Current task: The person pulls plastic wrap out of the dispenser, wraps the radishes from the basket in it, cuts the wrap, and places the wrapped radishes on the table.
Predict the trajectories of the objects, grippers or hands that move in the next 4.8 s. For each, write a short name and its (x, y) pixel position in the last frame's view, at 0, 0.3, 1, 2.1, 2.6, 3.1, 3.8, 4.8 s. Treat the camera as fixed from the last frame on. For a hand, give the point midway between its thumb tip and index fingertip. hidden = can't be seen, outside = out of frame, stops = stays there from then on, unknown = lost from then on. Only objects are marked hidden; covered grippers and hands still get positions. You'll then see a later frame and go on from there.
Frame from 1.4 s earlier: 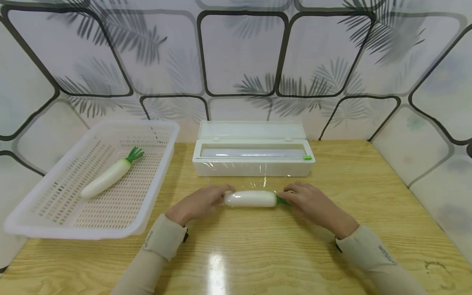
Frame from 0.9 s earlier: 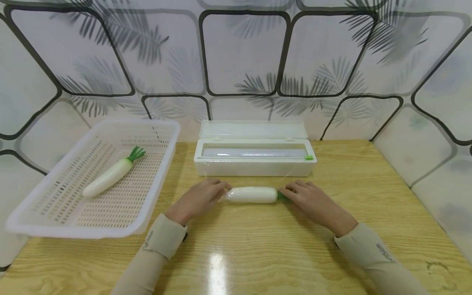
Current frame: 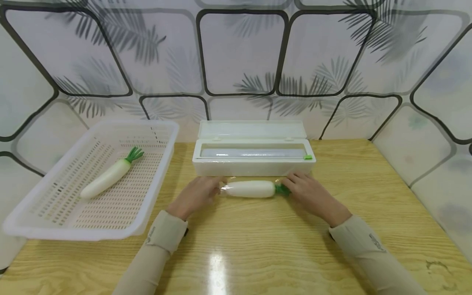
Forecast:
left hand: (223, 187) (220, 185) (221, 180) (237, 168) (268, 160) (305, 158) stops
right hand: (285, 186) (284, 184) (283, 180) (306, 157) stops

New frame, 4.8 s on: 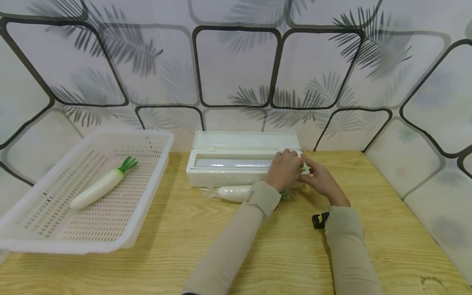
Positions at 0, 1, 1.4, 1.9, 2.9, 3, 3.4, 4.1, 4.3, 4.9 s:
green slide cutter: (304, 169) (266, 169) (239, 168) (210, 167) (191, 167) (191, 167) (194, 168) hidden hidden hidden
left hand: (302, 169) (267, 170) (239, 169) (211, 168) (196, 167) (197, 167) (200, 170) (200, 171) stops
right hand: (298, 165) (298, 165) (298, 165) (298, 164) (297, 164) (297, 164) (298, 167) (291, 175) (291, 176) (295, 177)

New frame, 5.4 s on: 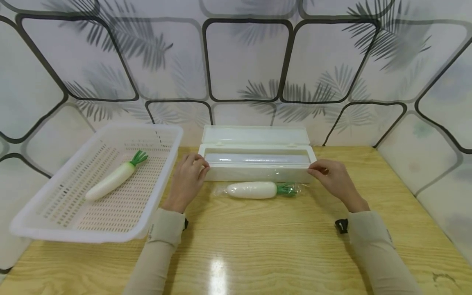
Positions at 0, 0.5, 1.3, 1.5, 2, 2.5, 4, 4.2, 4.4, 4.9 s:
clear plastic wrap sheet: (257, 180) (258, 182) (258, 187) (258, 190) (258, 191) (256, 186) (258, 192) stops
left hand: (208, 169) (207, 168) (207, 185) (207, 193) (211, 201) (209, 197) (224, 189) (225, 193) stops
right hand: (308, 171) (308, 171) (312, 182) (312, 190) (304, 197) (307, 189) (298, 191) stops

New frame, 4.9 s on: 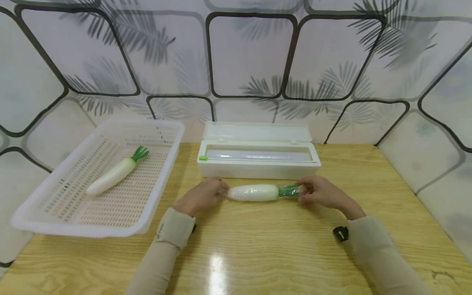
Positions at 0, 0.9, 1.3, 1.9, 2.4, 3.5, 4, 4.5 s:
white radish with green top: (260, 193) (258, 186) (259, 184) (279, 186) (303, 187) (336, 182) (345, 183) (345, 187)
clear plastic wrap sheet: (260, 193) (258, 186) (259, 184) (279, 187) (303, 188) (336, 184) (344, 185) (344, 188)
left hand: (226, 193) (225, 184) (223, 179) (253, 186) (278, 194) (332, 205) (347, 207) (348, 212)
right hand: (297, 191) (297, 190) (298, 187) (313, 187) (329, 177) (341, 155) stops

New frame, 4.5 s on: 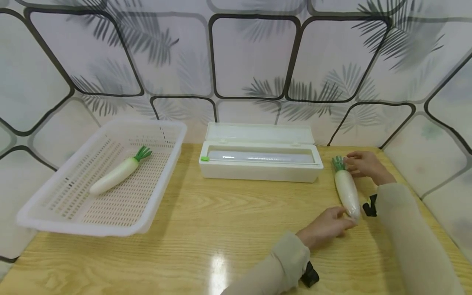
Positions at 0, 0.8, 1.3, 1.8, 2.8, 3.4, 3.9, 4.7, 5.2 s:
left hand: (351, 215) (309, 203) (279, 189) (257, 180) (225, 158) (218, 152) (216, 152) (219, 158) (218, 157)
right hand: (345, 157) (342, 151) (336, 160) (331, 163) (314, 157) (307, 157) (303, 159) (308, 151) (308, 150)

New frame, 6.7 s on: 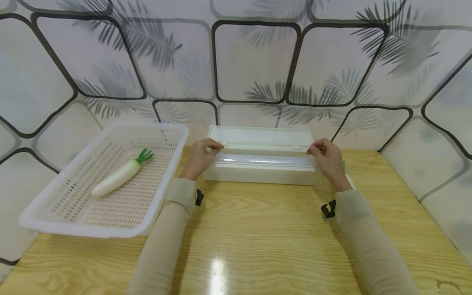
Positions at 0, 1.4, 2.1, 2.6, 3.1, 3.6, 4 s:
clear plastic wrap sheet: (264, 154) (262, 151) (264, 147) (264, 144) (264, 140) (266, 134) (267, 131)
left hand: (222, 148) (220, 133) (218, 126) (216, 120) (214, 112) (212, 101) (211, 93)
right hand: (310, 147) (315, 138) (317, 132) (322, 122) (327, 111) (334, 101) (343, 91)

